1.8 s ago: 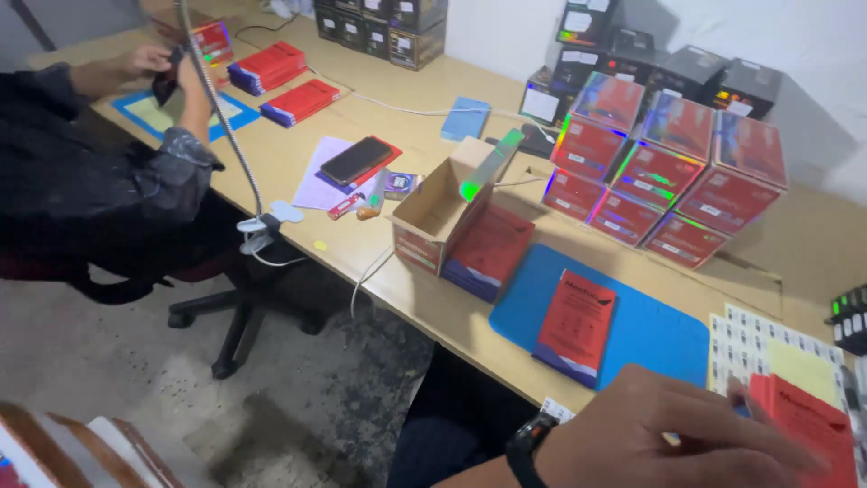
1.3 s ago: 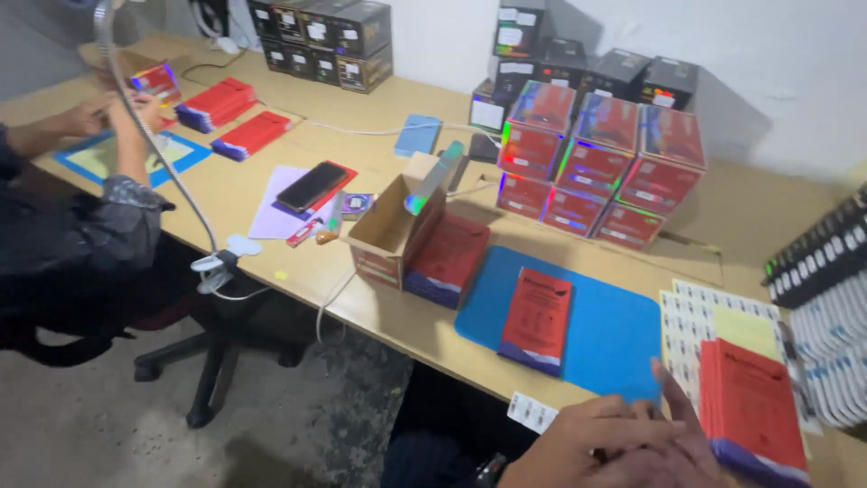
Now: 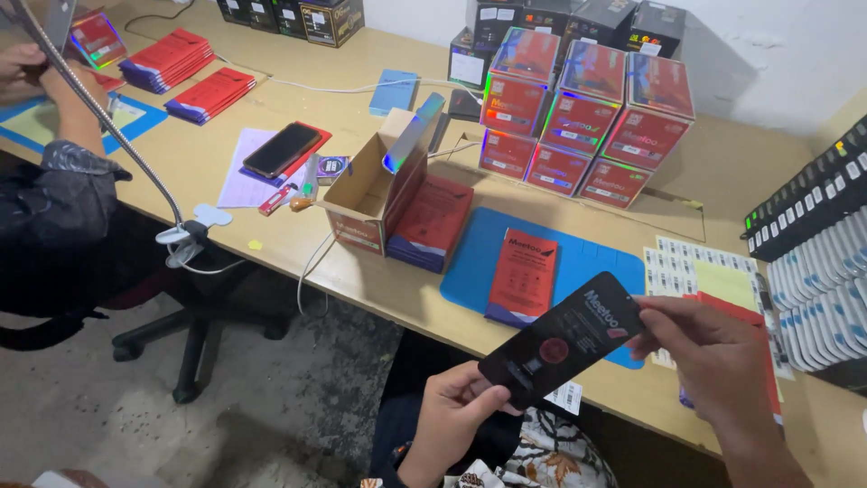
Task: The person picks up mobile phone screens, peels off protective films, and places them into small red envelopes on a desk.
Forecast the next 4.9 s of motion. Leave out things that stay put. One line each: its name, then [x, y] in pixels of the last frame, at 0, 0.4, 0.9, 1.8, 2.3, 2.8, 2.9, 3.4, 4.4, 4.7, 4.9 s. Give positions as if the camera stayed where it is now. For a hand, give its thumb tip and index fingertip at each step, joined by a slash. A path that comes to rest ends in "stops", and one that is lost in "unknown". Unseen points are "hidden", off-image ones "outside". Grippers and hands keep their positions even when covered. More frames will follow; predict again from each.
phone screen with printed film: [561, 340] [547, 333] [533, 349] [527, 367] [586, 357] [628, 356] [633, 367] [633, 387] [599, 368] [599, 377] [597, 384]
left hand: [509, 392]/[510, 390] [513, 392]/[511, 384] [482, 398]/[481, 388] [455, 378]/[451, 337] [494, 357]/[496, 309] [518, 352]/[523, 298] [517, 357]/[521, 302] [517, 356]/[519, 307] [513, 350]/[505, 298] [511, 354]/[512, 305] [512, 369]/[522, 316]
right hand: [648, 316]/[640, 302] [548, 337]/[550, 341] [620, 470]/[611, 469] [602, 455]/[594, 448] [664, 454]/[671, 375] outside/[718, 448] outside/[720, 470] outside/[758, 458] [710, 439]/[729, 421] [695, 449]/[700, 438] [698, 450]/[700, 444]

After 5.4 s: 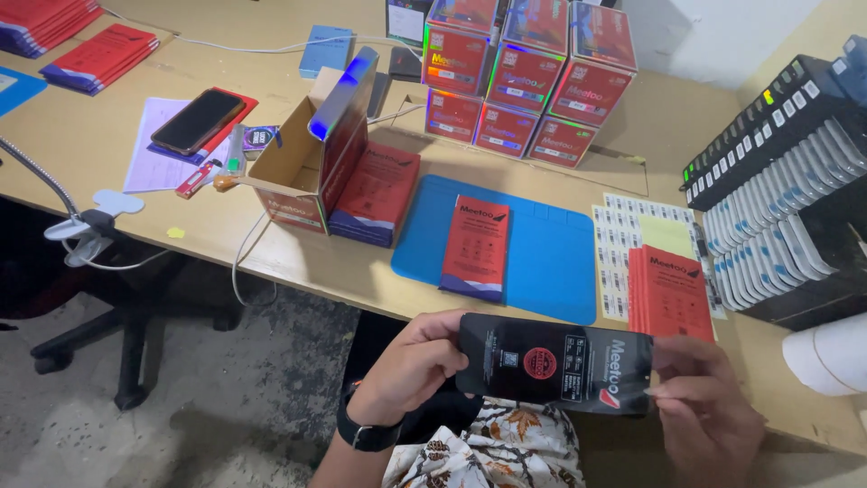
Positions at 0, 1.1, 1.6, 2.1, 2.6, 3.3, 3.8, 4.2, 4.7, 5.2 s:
phone screen with printed film: [555, 363] [553, 365] [526, 325] [524, 301] [512, 301] [508, 303] [503, 300] [510, 303] [514, 298] [517, 301]
left hand: [462, 366]/[494, 343] [477, 330]/[448, 349] [458, 317]/[473, 316] [503, 371]/[499, 337] [497, 370]/[494, 337] [489, 359]/[493, 326] [481, 350]/[486, 321] [487, 355]/[491, 322] [493, 356]/[497, 322] [499, 362]/[503, 326]
right hand: [667, 391]/[658, 393] [672, 342]/[666, 339] [745, 391]/[735, 393] [517, 399]/[492, 364] [556, 239]/[526, 241] [565, 267]/[549, 228] [510, 324]/[503, 282] [512, 307]/[510, 279] [527, 294]/[517, 292] [541, 290]/[515, 289]

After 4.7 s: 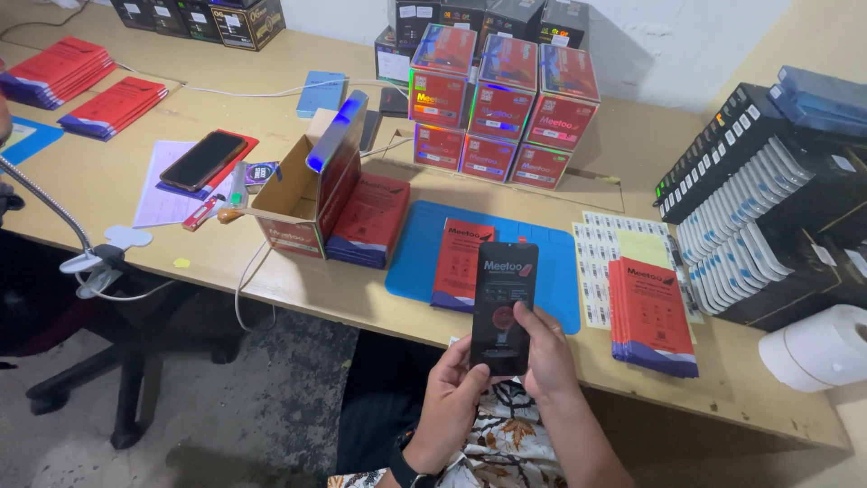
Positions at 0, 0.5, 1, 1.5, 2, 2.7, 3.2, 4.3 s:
phone screen with printed film: [504, 309] [507, 311] [478, 300] [471, 299] [471, 298] [485, 306] [493, 303] [497, 308]
left hand: [486, 364]/[489, 332] [492, 368]/[494, 335] [474, 359]/[470, 328] [469, 357]/[466, 328] [471, 358]/[465, 329] [483, 362]/[478, 332] [487, 363]/[483, 329] [488, 369]/[484, 334]
right hand: [516, 305]/[507, 304] [529, 301]/[505, 302] [538, 298]/[515, 273] [495, 322]/[479, 318] [505, 323]/[481, 311] [495, 322]/[488, 308] [493, 326]/[497, 303] [500, 327]/[496, 316]

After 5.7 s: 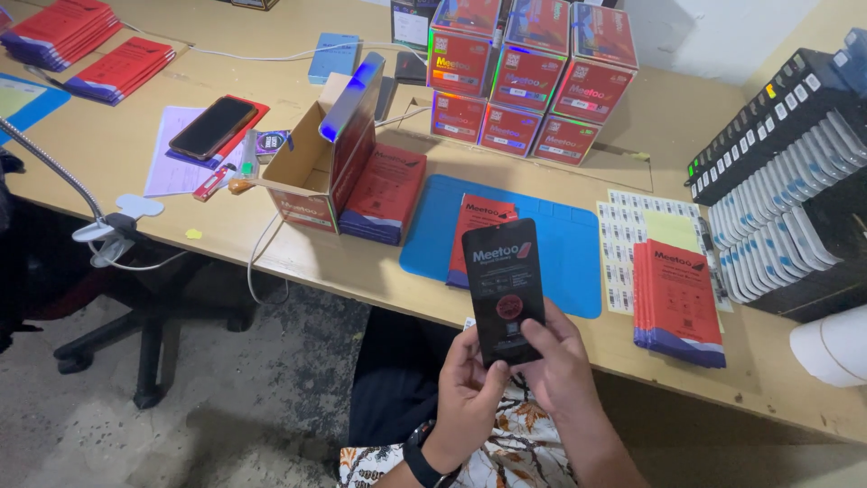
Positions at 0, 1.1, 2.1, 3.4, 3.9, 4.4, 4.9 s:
phone screen with printed film: [505, 293] [505, 295] [513, 297] [494, 320] [510, 300] [463, 294] [463, 296]
left hand: [503, 359]/[498, 326] [502, 363]/[497, 324] [499, 362]/[498, 328] [469, 316]/[478, 318] [502, 358]/[498, 302] [476, 369]/[469, 298] [480, 368]/[467, 298]
right hand: [533, 317]/[513, 293] [553, 302]/[514, 295] [531, 314]/[521, 301] [500, 347]/[503, 310] [508, 346]/[511, 302] [555, 419]/[547, 381] [628, 380]/[595, 355]

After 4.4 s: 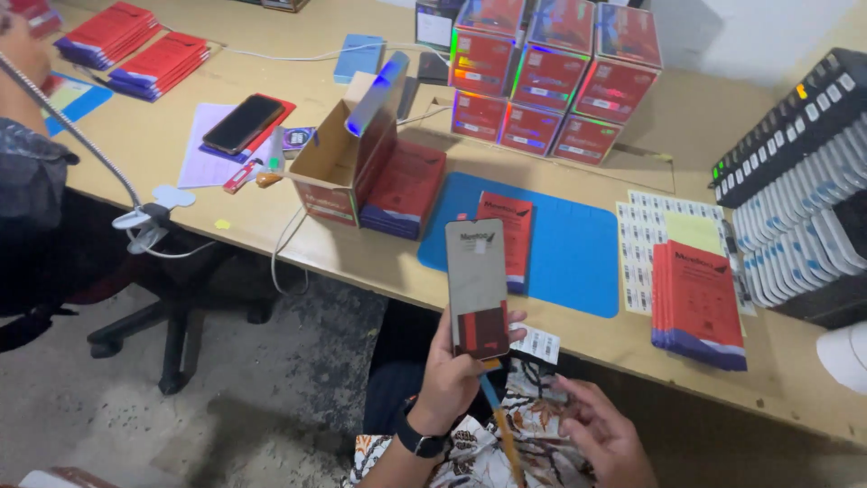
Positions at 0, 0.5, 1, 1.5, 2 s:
phone screen with printed film: [478, 289] [479, 291] [520, 318] [530, 326] [533, 340]
small white barcode sticker: hidden [607, 340] [546, 331] [532, 322] [536, 332]
left hand: [489, 363]/[484, 293] [493, 362]/[482, 293] [516, 397]/[511, 322] [518, 405]/[537, 335] [530, 406]/[546, 331]
right hand: [566, 418]/[559, 380] [642, 382]/[610, 356] [552, 346]/[581, 367] [532, 325]/[571, 349] [529, 337]/[579, 348]

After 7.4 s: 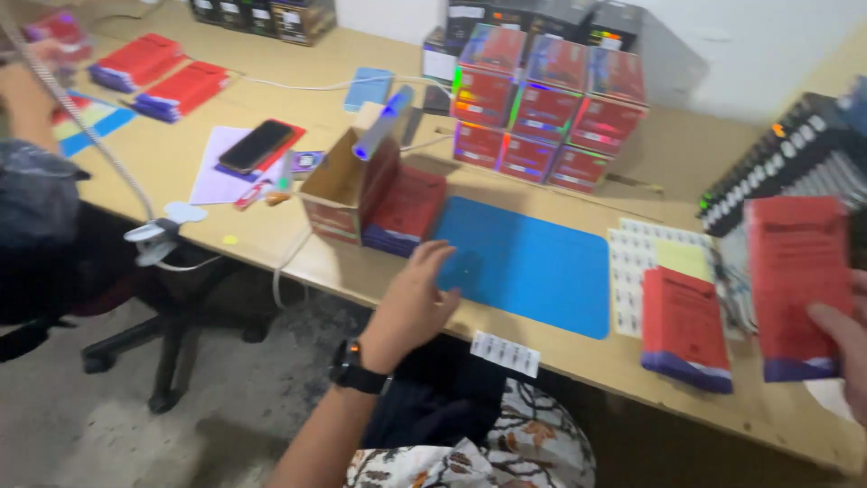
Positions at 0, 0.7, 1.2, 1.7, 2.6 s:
red Meetoo envelope: [406, 207] [408, 220] [411, 233] [422, 236] [445, 316]
left hand: [457, 296]/[458, 251] [410, 277]/[416, 247] [392, 273]/[409, 252] [396, 272]/[411, 265] [395, 350]/[406, 356]

